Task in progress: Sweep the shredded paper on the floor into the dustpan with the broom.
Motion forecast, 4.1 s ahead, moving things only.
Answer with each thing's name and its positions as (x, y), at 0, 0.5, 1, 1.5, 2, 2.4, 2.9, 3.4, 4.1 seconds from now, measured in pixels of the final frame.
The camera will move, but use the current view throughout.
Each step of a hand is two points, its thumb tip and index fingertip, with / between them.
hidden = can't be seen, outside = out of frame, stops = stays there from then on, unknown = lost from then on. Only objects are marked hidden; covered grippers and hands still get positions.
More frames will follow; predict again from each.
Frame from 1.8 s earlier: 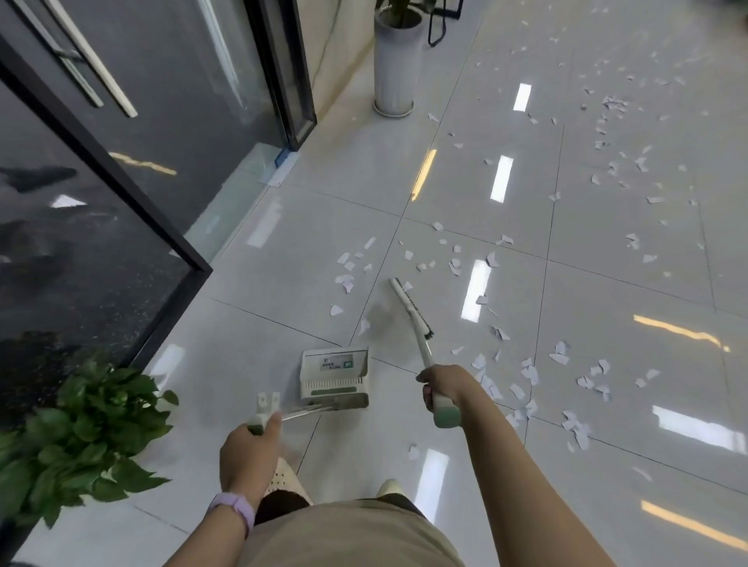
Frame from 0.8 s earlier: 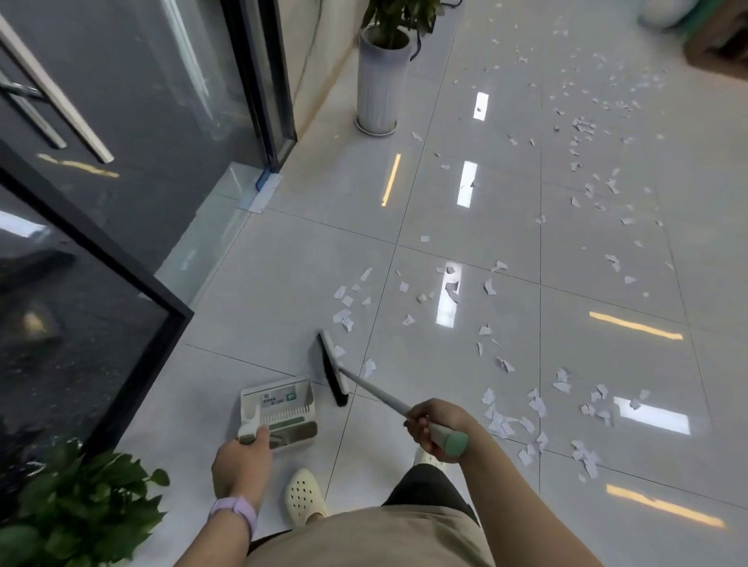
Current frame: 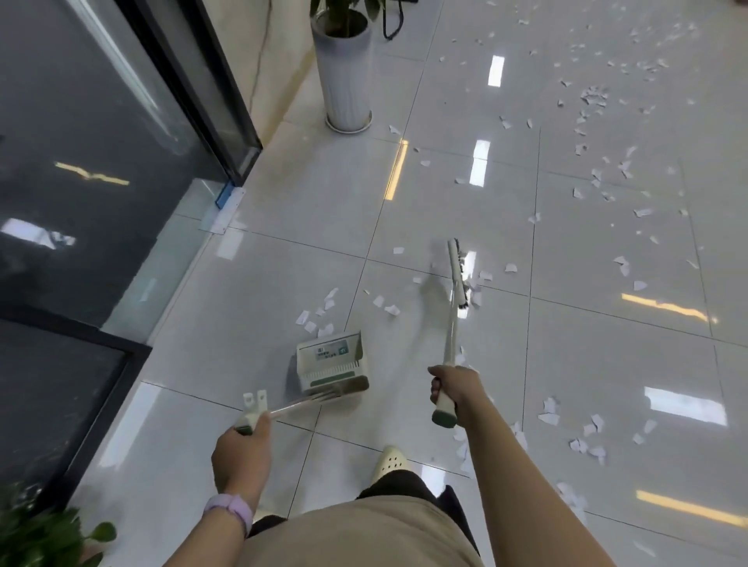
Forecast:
white and green broom: (451, 330) (257, 333) (312, 318) (499, 341) outside outside (451, 369) (471, 394) outside
long-handled white dustpan: (331, 368) (240, 374) (186, 363) (331, 321) (468, 365) (476, 377) (440, 299) (448, 256) (522, 427)
shredded white paper: (520, 310) (520, 310) (454, 295) (526, 304) (526, 304) (526, 304) (526, 313) (523, 288) (550, 309)
left hand: (266, 414)/(266, 438) (189, 402)/(188, 427) (162, 383)/(154, 411) (284, 334)/(265, 355) (423, 342)/(400, 347) (455, 328)/(430, 322) (423, 261)/(400, 254) (432, 263)/(416, 263) (487, 381)/(461, 375)
right hand: (430, 377)/(435, 378) (286, 375)/(287, 374) (321, 346)/(325, 345) (450, 374)/(452, 371) (507, 557)/(510, 559) outside (400, 373)/(403, 382) (416, 416)/(419, 417) outside

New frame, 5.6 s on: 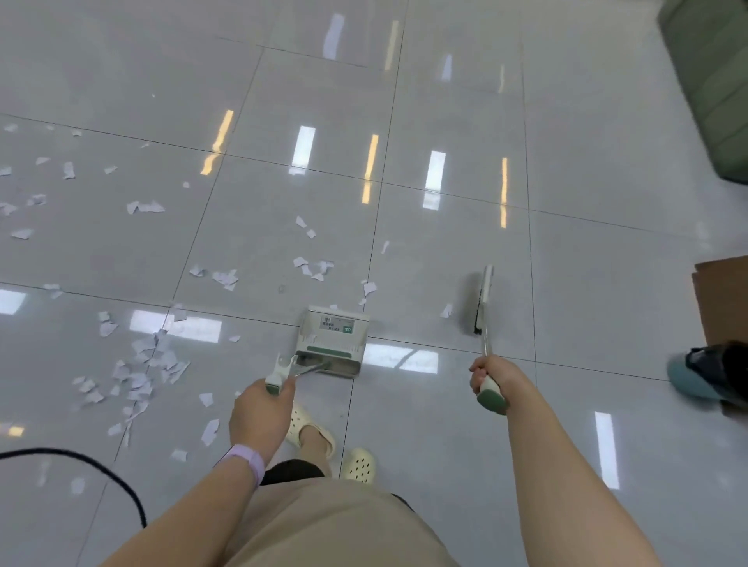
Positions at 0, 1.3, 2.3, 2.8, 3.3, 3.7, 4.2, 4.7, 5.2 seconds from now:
white and green broom: (486, 334) (396, 149) (182, 184) (107, 222) (162, 263) (291, 252) (282, 178) (112, 96) (127, 163)
long-handled white dustpan: (332, 343) (293, 241) (192, 264) (115, 326) (240, 314) (361, 272) (373, 208) (228, 173) (218, 181)
shredded white paper: (164, 327) (164, 327) (96, 295) (36, 284) (82, 257) (82, 257) (122, 248) (77, 236) (75, 326)
left hand: (287, 376)/(283, 406) (287, 271)/(306, 280) (197, 308)/(213, 327) (152, 354)/(176, 351) (286, 312)/(302, 295) (390, 267)/(394, 251) (392, 205)/(396, 192) (293, 174)/(306, 160) (268, 169)/(277, 151)
right hand: (476, 376)/(480, 369) (388, 180)/(395, 170) (222, 209)/(234, 198) (159, 224)/(165, 210) (175, 234)/(188, 222) (292, 223)/(287, 226) (284, 150)/(278, 146) (155, 114)/(152, 112) (157, 148)/(152, 144)

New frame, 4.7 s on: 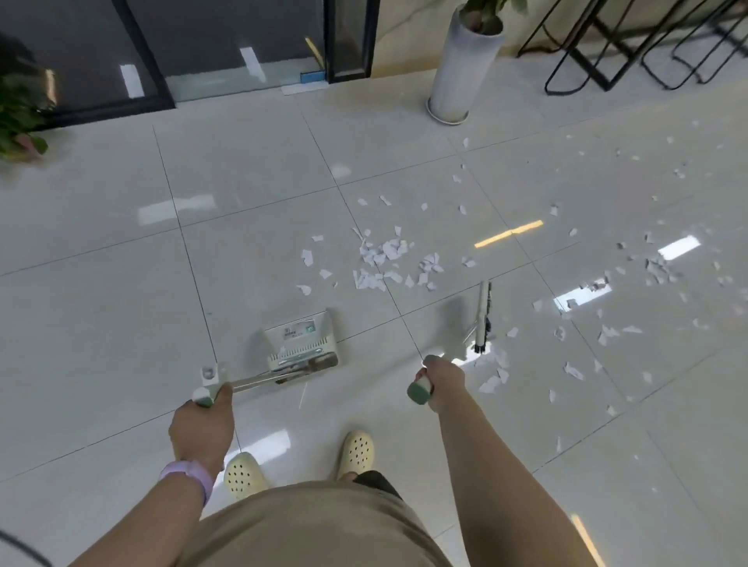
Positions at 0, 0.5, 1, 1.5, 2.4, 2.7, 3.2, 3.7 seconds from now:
white and green broom: (458, 352) (372, 291) (248, 251) (329, 225) (456, 183) (392, 152) (327, 157) (456, 176)
long-handled white dustpan: (300, 347) (287, 321) (194, 297) (219, 258) (373, 198) (334, 185) (265, 178) (327, 136)
shredded white paper: (432, 275) (435, 262) (435, 262) (462, 256) (515, 245) (515, 245) (515, 245) (518, 226)
left hand: (227, 385)/(225, 416) (244, 363)/(249, 392) (159, 319)/(166, 342) (202, 283)/(206, 299) (330, 211)/(334, 241) (305, 203)/(310, 234) (234, 179)/(237, 207) (301, 148)/(302, 170)
right hand: (422, 370)/(424, 369) (370, 323)/(378, 325) (254, 273)/(259, 276) unknown

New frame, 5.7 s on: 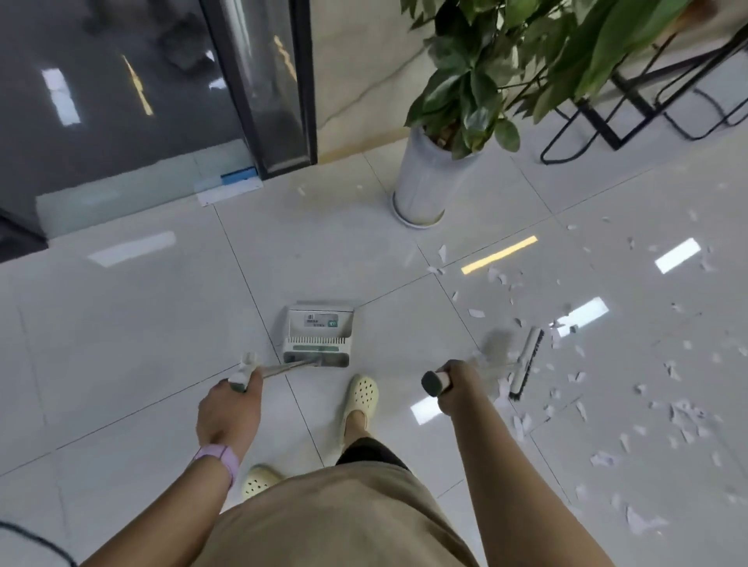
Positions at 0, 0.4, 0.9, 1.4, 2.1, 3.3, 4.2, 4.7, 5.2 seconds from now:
white and green broom: (497, 368) (417, 241) (340, 124) (342, 142) (420, 215) (606, 305) (499, 373) (583, 262) (686, 277)
long-handled white dustpan: (318, 336) (332, 253) (277, 169) (264, 128) (346, 152) (505, 220) (579, 290) (592, 225) (613, 190)
shredded white paper: (584, 392) (527, 346) (527, 346) (527, 346) (536, 348) (665, 379) (689, 338) (691, 296) outside
left hand: (256, 367)/(251, 401) (296, 264)/(289, 294) (225, 182)/(224, 211) (213, 127)/(190, 144) (302, 129)/(281, 146) (480, 189)/(452, 205) (569, 244)/(544, 237) (572, 197)/(545, 195) (582, 187)/(556, 189)
right hand: (443, 376)/(445, 371) (418, 262)/(430, 258) (335, 145)/(349, 157) (339, 162)/(339, 165) (375, 236)/(374, 233) (550, 314)/(553, 313) (495, 332)/(494, 334) (556, 241)/(559, 257) (652, 268)/(649, 283)

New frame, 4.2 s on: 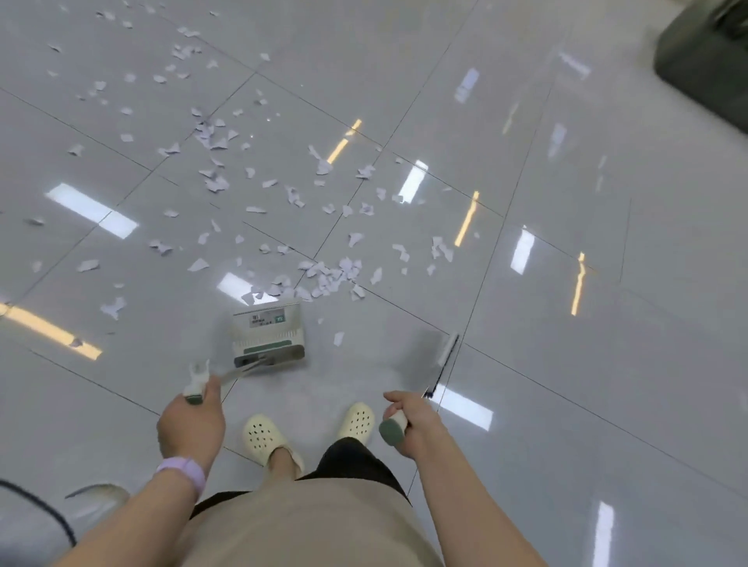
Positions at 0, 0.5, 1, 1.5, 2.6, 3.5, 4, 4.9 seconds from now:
white and green broom: (429, 386) (238, 354) (209, 246) (430, 239) (203, 175) (474, 192) (463, 194) (396, 108)
long-handled white dustpan: (268, 336) (156, 360) (74, 366) (261, 280) (162, 242) (328, 157) (355, 161) (326, 156)
shredded white paper: (275, 222) (214, 224) (181, 166) (273, 150) (151, 114) (232, 55) (277, 57) (247, 59)
left hand: (210, 376)/(214, 411) (116, 413)/(133, 451) (96, 414)/(123, 447) (235, 305)/(243, 334) (142, 260)/(156, 285) (314, 173)/(312, 188) (343, 180)/(341, 197) (317, 181)/(325, 199)
right hand: (383, 404)/(391, 407) (226, 400)/(250, 385) (215, 284)/(238, 281) (382, 256)/(388, 246) (218, 202)/(236, 195) (451, 227)/(451, 222) (451, 227)/(447, 223) (406, 140)/(416, 132)

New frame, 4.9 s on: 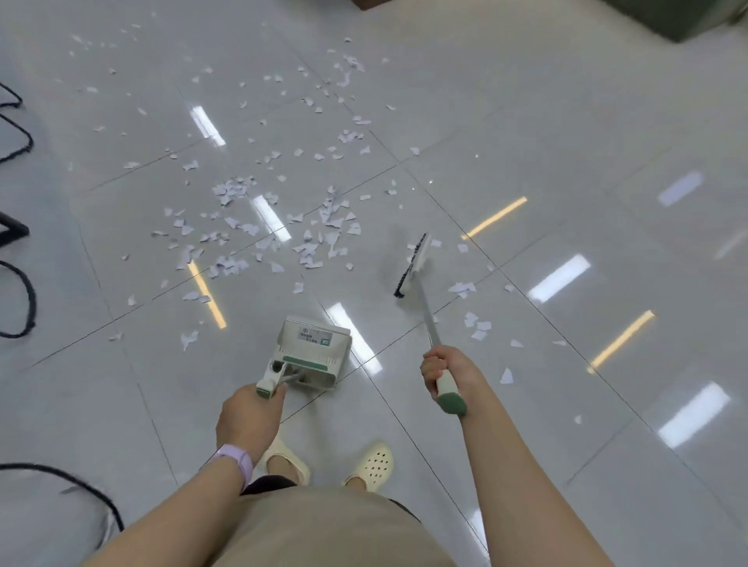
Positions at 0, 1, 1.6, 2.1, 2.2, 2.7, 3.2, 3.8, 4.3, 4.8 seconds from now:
white and green broom: (428, 318) (537, 411) (379, 208) (564, 243) (614, 260) (713, 351) (551, 263) (438, 154) (510, 154) (472, 139)
long-handled white dustpan: (311, 353) (462, 343) (382, 253) (452, 229) (481, 238) (563, 278) (491, 247) (395, 193) (388, 181) (392, 172)
shredded white paper: (280, 228) (372, 194) (311, 160) (369, 152) (369, 152) (369, 152) (376, 164) (302, 162) (297, 160) (297, 160)
left hand: (282, 382)/(273, 412) (413, 328)/(393, 342) (351, 271)/(332, 285) (428, 255)/(420, 273) (451, 257)/(444, 274) (518, 277)/(508, 291) (462, 277)/(460, 296) (384, 221)/(383, 238) (383, 198)/(384, 217) (390, 188)/(395, 205)
right hand: (425, 362)/(440, 360) (504, 452)/(502, 446) (393, 247)/(399, 244) (555, 289)/(570, 283) (595, 311)/(607, 305) (679, 377)/(679, 373) (532, 304)/(530, 295) (461, 185)/(472, 178) (512, 181)/(521, 176) (474, 161)/(477, 152)

